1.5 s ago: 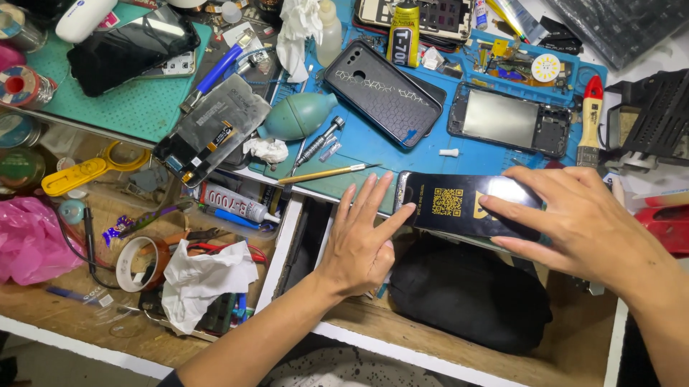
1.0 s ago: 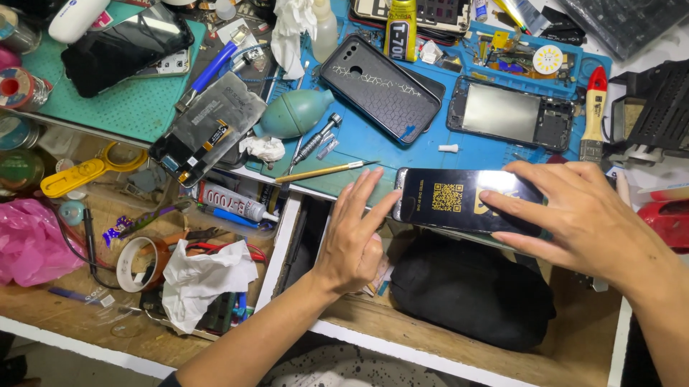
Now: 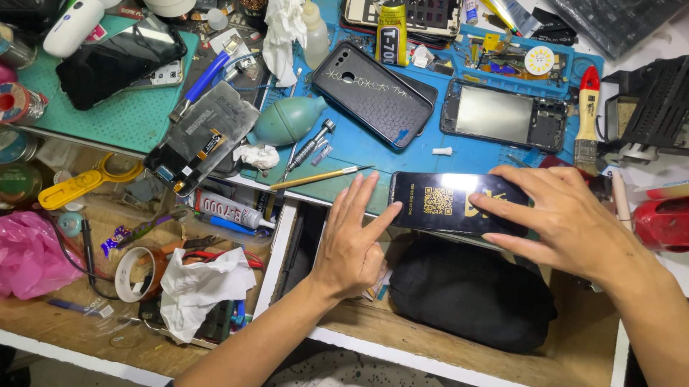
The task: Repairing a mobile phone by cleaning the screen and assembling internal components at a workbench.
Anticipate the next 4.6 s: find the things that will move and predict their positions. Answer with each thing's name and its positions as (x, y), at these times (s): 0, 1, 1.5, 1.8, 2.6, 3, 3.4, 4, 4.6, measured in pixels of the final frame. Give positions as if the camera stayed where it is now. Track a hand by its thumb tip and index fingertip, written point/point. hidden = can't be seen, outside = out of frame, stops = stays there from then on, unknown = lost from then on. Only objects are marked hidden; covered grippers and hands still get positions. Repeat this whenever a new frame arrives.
right hand: (493, 239)/(474, 201) (485, 241)/(469, 203) (483, 239)/(468, 203) (481, 238)/(468, 203) (477, 238)/(463, 204) stops

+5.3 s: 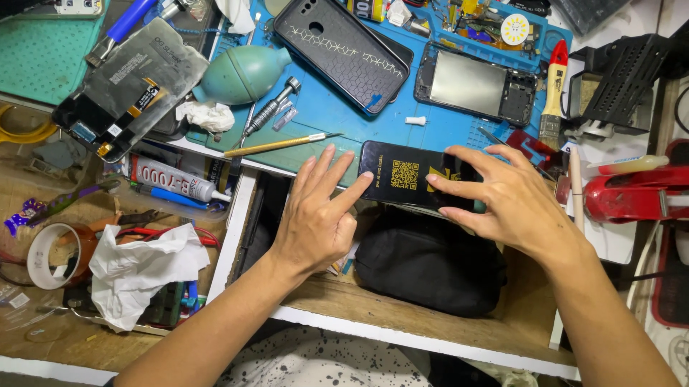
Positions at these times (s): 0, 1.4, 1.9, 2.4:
right hand: (444, 212)/(429, 181) (443, 211)/(429, 182) (439, 221)/(427, 184) (421, 237)/(429, 182)

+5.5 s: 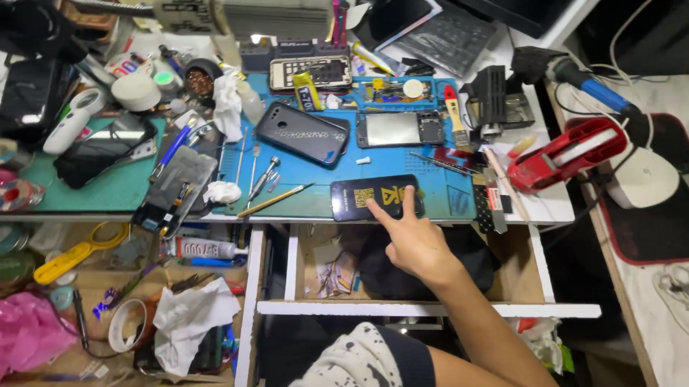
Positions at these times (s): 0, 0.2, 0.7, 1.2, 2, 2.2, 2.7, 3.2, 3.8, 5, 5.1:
black phone with gold QR code screen film: (376, 198) (374, 198) (369, 199) (376, 199) (378, 203) (377, 204) (374, 205) (374, 203) (381, 214) stops
right hand: (396, 246)/(370, 203) (396, 243)/(370, 201) (390, 208)/(441, 167) (400, 244)/(372, 204) (412, 241)/(374, 210) (412, 240)/(374, 209) (411, 240)/(371, 212) (411, 240)/(370, 208) (410, 248)/(374, 220) (364, 237)/(400, 198) (364, 237)/(402, 197)

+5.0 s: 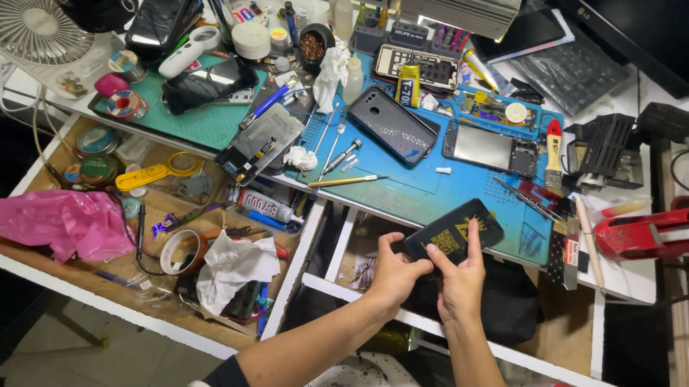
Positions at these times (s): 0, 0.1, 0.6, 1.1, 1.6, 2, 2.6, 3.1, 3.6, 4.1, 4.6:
black phone with gold QR code screen film: (452, 233) (453, 234) (505, 224) (504, 178) (427, 223) (431, 216) (396, 214) (426, 197) (484, 187) (496, 187) (507, 193)
large crumpled white tissue: (234, 267) (234, 267) (234, 267) (234, 267) (234, 267) (234, 267) (234, 267) (234, 267) (240, 272) (248, 212) (272, 238)
left hand: (428, 264)/(405, 239) (429, 265)/(405, 239) (405, 240)/(393, 233) (404, 273)/(408, 267) (380, 193)/(361, 143) (416, 202)/(373, 110) (393, 190)/(345, 112) (403, 172)/(346, 108) (277, 258)/(283, 215) (237, 190)/(203, 207) (274, 201)/(250, 213)
right hand: (430, 247)/(475, 221) (430, 247)/(479, 221) (480, 229)/(543, 210) (464, 189)/(539, 167) (408, 225)/(411, 222) (393, 241)/(419, 220) (372, 254)/(412, 205) (401, 221)/(456, 174) (459, 189)/(508, 175) (462, 191)/(539, 184) (473, 191)/(552, 187)

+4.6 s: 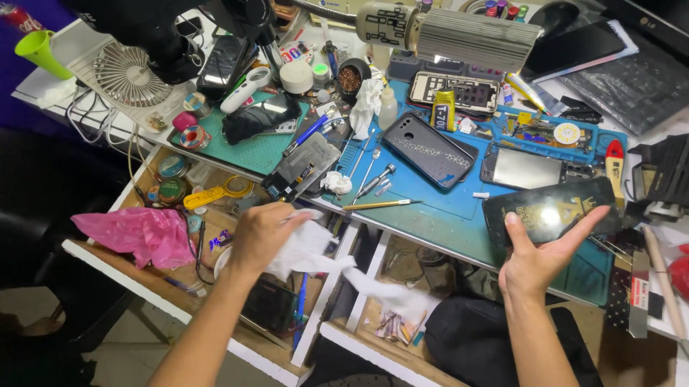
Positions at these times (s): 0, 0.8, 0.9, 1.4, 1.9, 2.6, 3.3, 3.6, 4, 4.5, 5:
large crumpled white tissue: (307, 254) (252, 248) stops
smaller crumpled white tissue: (366, 104) (366, 104) (366, 104) (332, 94) (401, 228) (460, 273) (480, 267) (480, 265) (478, 243) (437, 192) (415, 232)
left hand: (310, 219)/(288, 230) (331, 121)/(324, 139) (360, 117)/(358, 81) (308, 64)/(308, 67) (405, 211)/(413, 205) (479, 256)/(472, 242) (499, 247)/(491, 235) (496, 240)/(487, 230) (491, 212)/(480, 206) (438, 163)/(430, 158) (424, 212)/(422, 201)
right hand: (512, 214)/(605, 211) (510, 214)/(600, 209) (509, 212)/(598, 207) (501, 212)/(599, 206) (510, 217)/(604, 212) (512, 215)/(613, 221) (512, 213)/(611, 218) (508, 211)/(604, 216) (491, 208)/(593, 211) (509, 217)/(595, 216) (524, 214)/(600, 219)

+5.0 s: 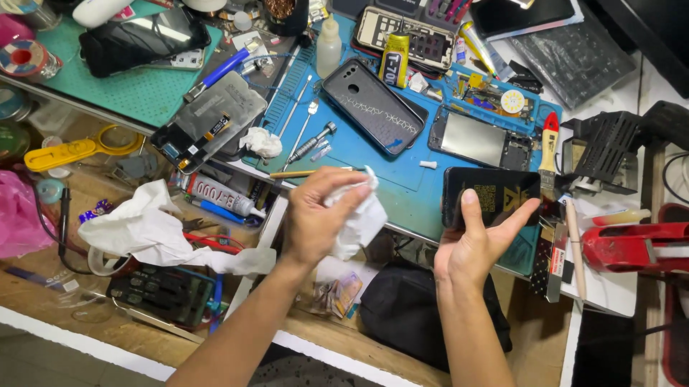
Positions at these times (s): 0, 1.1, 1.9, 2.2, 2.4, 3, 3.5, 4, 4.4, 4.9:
black phone with gold QR code screen film: (491, 199) (486, 190) (391, 203) (388, 207) (386, 209) (384, 207) (394, 199) (421, 185) (450, 184) (476, 180)
smaller crumpled white tissue: (357, 215) (387, 227) (380, 133) (380, 128) (389, 139) (378, 143) (385, 142) (408, 153) (406, 176) (377, 214)
left hand: (370, 191)/(367, 177) (382, 235)/(390, 217) (379, 137)/(382, 121) (358, 134)/(392, 124) (376, 130)/(394, 139) (365, 141)/(381, 145) (372, 156)/(395, 140) (402, 166)/(413, 159) (396, 189)/(411, 185) (365, 225)/(381, 222)
right hand: (470, 192)/(537, 199) (454, 192)/(539, 189) (367, 244)/(417, 173) (366, 247)/(408, 176) (365, 247)/(404, 177) (363, 245)/(402, 174) (367, 234)/(415, 168) (388, 220)/(449, 164) (415, 207)/(496, 158) (435, 196)/(518, 162)

